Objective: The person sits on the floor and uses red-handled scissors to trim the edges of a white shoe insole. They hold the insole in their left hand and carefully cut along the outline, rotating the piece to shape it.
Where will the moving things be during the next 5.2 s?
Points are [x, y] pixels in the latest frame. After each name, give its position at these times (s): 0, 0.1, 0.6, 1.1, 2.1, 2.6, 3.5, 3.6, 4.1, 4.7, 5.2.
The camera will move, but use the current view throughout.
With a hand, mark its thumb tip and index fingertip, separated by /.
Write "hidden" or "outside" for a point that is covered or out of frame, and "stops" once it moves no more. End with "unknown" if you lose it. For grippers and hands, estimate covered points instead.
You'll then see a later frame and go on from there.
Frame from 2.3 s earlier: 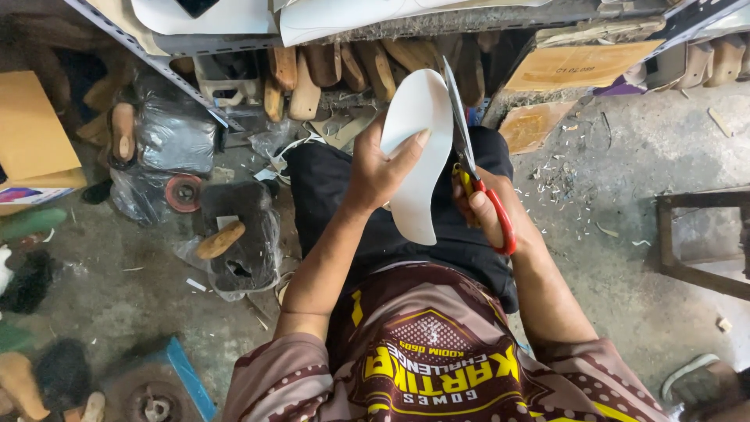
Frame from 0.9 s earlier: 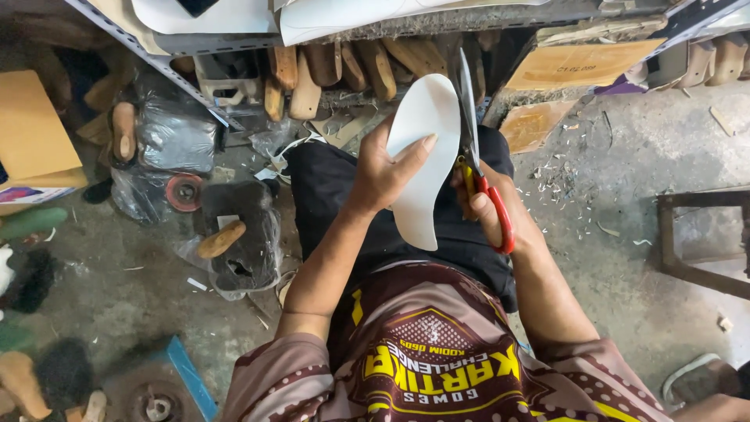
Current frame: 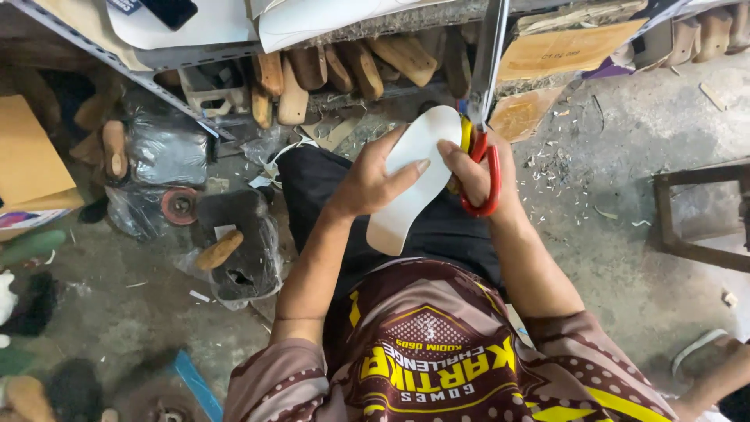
red and yellow handled scissors: [480, 127] [489, 123] [482, 125] [447, 161] [451, 158] [453, 157] [513, 102] [515, 102] [499, 130] [509, 132] [504, 127]
white rounded insole: [415, 178] [415, 176] [383, 140] [366, 132] [364, 141] [353, 138] [396, 118] [401, 114] outside outside outside
left hand: [430, 167]/[436, 153] [392, 146]/[422, 147] [425, 124]/[434, 120] [406, 104]/[404, 96] [407, 120]/[385, 99] [397, 107]/[414, 114] [331, 140]/[335, 133] [335, 141]/[334, 122] outside outside outside
right hand: [451, 144]/[459, 155] [444, 135]/[449, 149] [449, 129]/[454, 138] [441, 180]/[419, 181] [445, 180]/[427, 179] [447, 170]/[436, 187] [470, 113]/[479, 117] [477, 107]/[488, 110] [479, 134]/[476, 151] [490, 135]/[486, 148] [484, 134]/[476, 151]

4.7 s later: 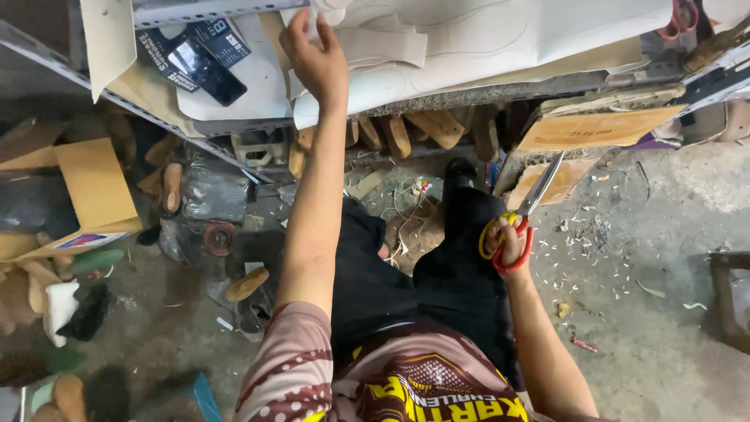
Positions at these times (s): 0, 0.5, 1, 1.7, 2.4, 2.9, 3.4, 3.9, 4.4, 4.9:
red and yellow handled scissors: [520, 218] [514, 213] [507, 215] [509, 212] [491, 206] [443, 235] [417, 288] [417, 286] [420, 282] [422, 281]
white sheet with traced insole outline: [377, 47] [378, 46] [380, 47] [412, 106] [411, 251] [358, 179] [296, 200] [329, 184] [336, 184] [336, 190]
left hand: [320, 19]/[309, 11] [386, 70]/[368, 26] [385, 64]/[367, 29] [427, 131]/[398, 92] [403, 272]/[396, 278] [386, 244]/[381, 244] [339, 223]/[360, 228] [365, 215]/[369, 202] [369, 216]/[383, 213] [371, 218]/[391, 225]
right hand: [501, 218]/[497, 231] [494, 218]/[486, 234] [486, 218]/[479, 235] [487, 213]/[479, 225] [451, 211]/[455, 216] [405, 253]/[420, 246] [411, 315]/[400, 301] [411, 311]/[396, 298] [417, 308]/[401, 302] [422, 303]/[406, 304]

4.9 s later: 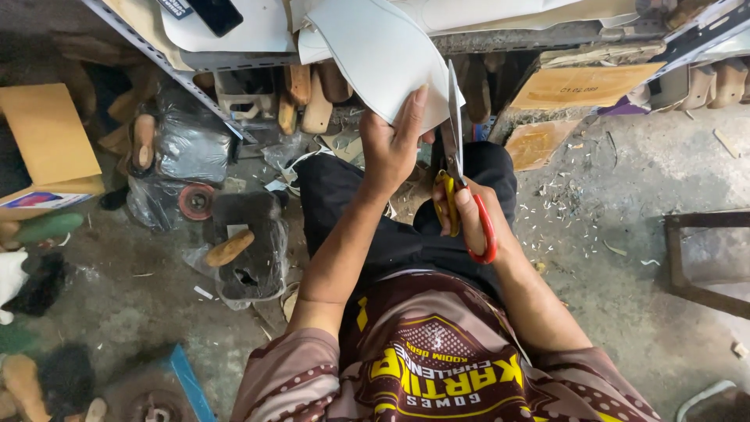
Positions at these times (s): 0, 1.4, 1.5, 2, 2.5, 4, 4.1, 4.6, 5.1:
red and yellow handled scissors: [456, 173] [463, 176] [463, 176] [463, 179] [457, 190] [466, 192] stops
white sheet with traced insole outline: [384, 59] [410, 76] [410, 76] [404, 78] [397, 94] [410, 89] stops
left hand: [418, 94]/[432, 109] [439, 114]/[444, 136] [437, 113]/[443, 138] [432, 116]/[437, 141] [381, 94]/[375, 58] [420, 106]/[408, 72] stops
right hand: [459, 190]/[435, 204] [472, 192]/[435, 198] [473, 192]/[436, 199] [466, 193]/[439, 208] [455, 202]/[445, 221] [470, 205]/[447, 222] [473, 208]/[446, 218] [473, 205]/[451, 220] [474, 208]/[457, 228]

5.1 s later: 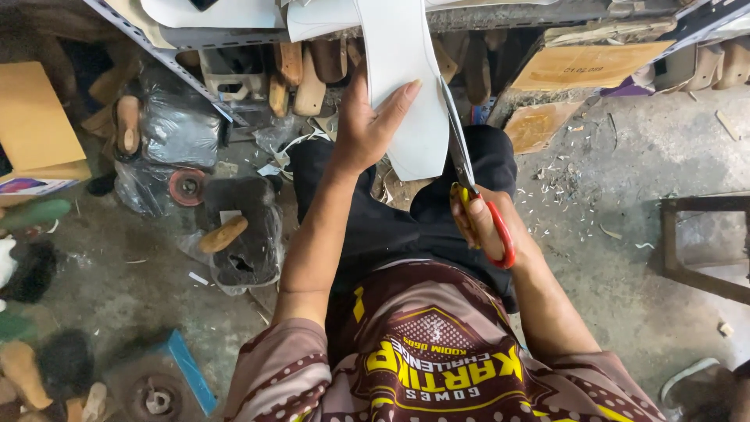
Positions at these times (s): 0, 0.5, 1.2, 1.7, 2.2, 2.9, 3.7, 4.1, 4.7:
red and yellow handled scissors: [468, 183] [466, 182] [462, 185] [463, 187] [462, 188] [472, 194] [482, 236] [452, 135] [451, 135]
white sheet with traced insole outline: [403, 73] [408, 84] [406, 85] [410, 97] [408, 98] [419, 120] [417, 129] [432, 147] [431, 145]
left hand: [414, 90]/[400, 54] [418, 105]/[412, 67] [416, 106]/[408, 63] [409, 81]/[411, 60] [405, 88]/[406, 69] [423, 103]/[416, 91] [397, 76]/[391, 53] [416, 98]/[413, 109] [416, 94]/[414, 100]
right hand: [476, 201]/[457, 220] [473, 202]/[452, 213] [465, 203]/[455, 219] [458, 198]/[455, 221] [455, 200]/[459, 226] [448, 209]/[450, 222] [443, 217]/[454, 236] [442, 205]/[452, 219] [439, 209]/[450, 212]

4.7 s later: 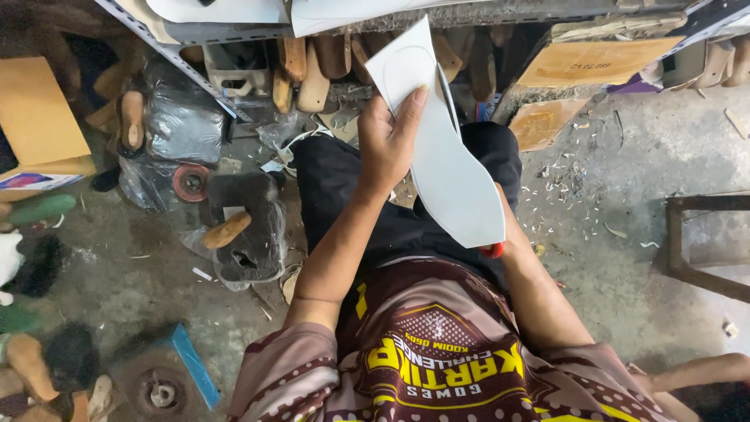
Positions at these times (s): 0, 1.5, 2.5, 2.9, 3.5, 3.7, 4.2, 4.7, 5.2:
red and yellow handled scissors: [456, 131] [467, 175] [469, 168] [474, 171] [477, 174] [478, 175] [480, 178] [487, 160] [464, 155]
white sheet with traced insole outline: [436, 141] [435, 154] [428, 163] [415, 163] [390, 169] [386, 169] [373, 175] [390, 123] [407, 69]
left hand: [420, 89]/[418, 95] [425, 99]/[421, 106] [450, 102]/[435, 130] [448, 112]/[431, 147] [430, 123]/[412, 146] [432, 126]/[416, 148] [419, 135]/[406, 153] [350, 92]/[389, 113] [428, 109]/[436, 101]
right hand: [443, 205]/[454, 209] [467, 194]/[469, 212] [464, 189]/[455, 206] [469, 192]/[471, 220] [475, 200]/[481, 220] [475, 197]/[481, 215] [479, 197]/[491, 217] [484, 176]/[472, 203] [460, 170]/[442, 187]

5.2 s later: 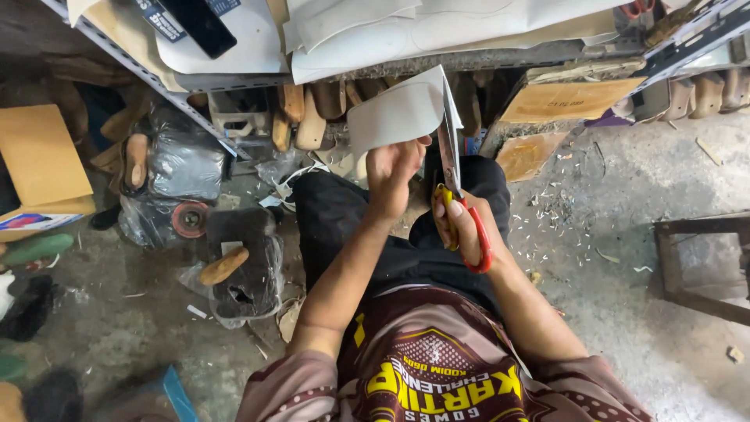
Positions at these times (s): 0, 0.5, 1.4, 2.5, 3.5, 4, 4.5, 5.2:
red and yellow handled scissors: [454, 188] [459, 184] [465, 197] [455, 206] [456, 206] [454, 208] stops
white sheet with traced insole outline: [398, 114] [383, 143] [371, 135] [382, 104] [378, 98] [385, 106] [386, 111] [389, 103]
left hand: [418, 147]/[425, 140] [433, 131]/[442, 163] [425, 131]/[426, 167] [413, 128]/[423, 150] [418, 133]/[411, 174] [418, 135]/[405, 174] [387, 118]/[390, 107] [400, 127]/[400, 117]
right hand: [450, 201]/[434, 218] [459, 207]/[435, 209] [466, 215]/[451, 226] [461, 226]/[433, 234] [466, 225]/[439, 237] [462, 226]/[436, 237] [455, 229]/[451, 249] [456, 228]/[448, 245]

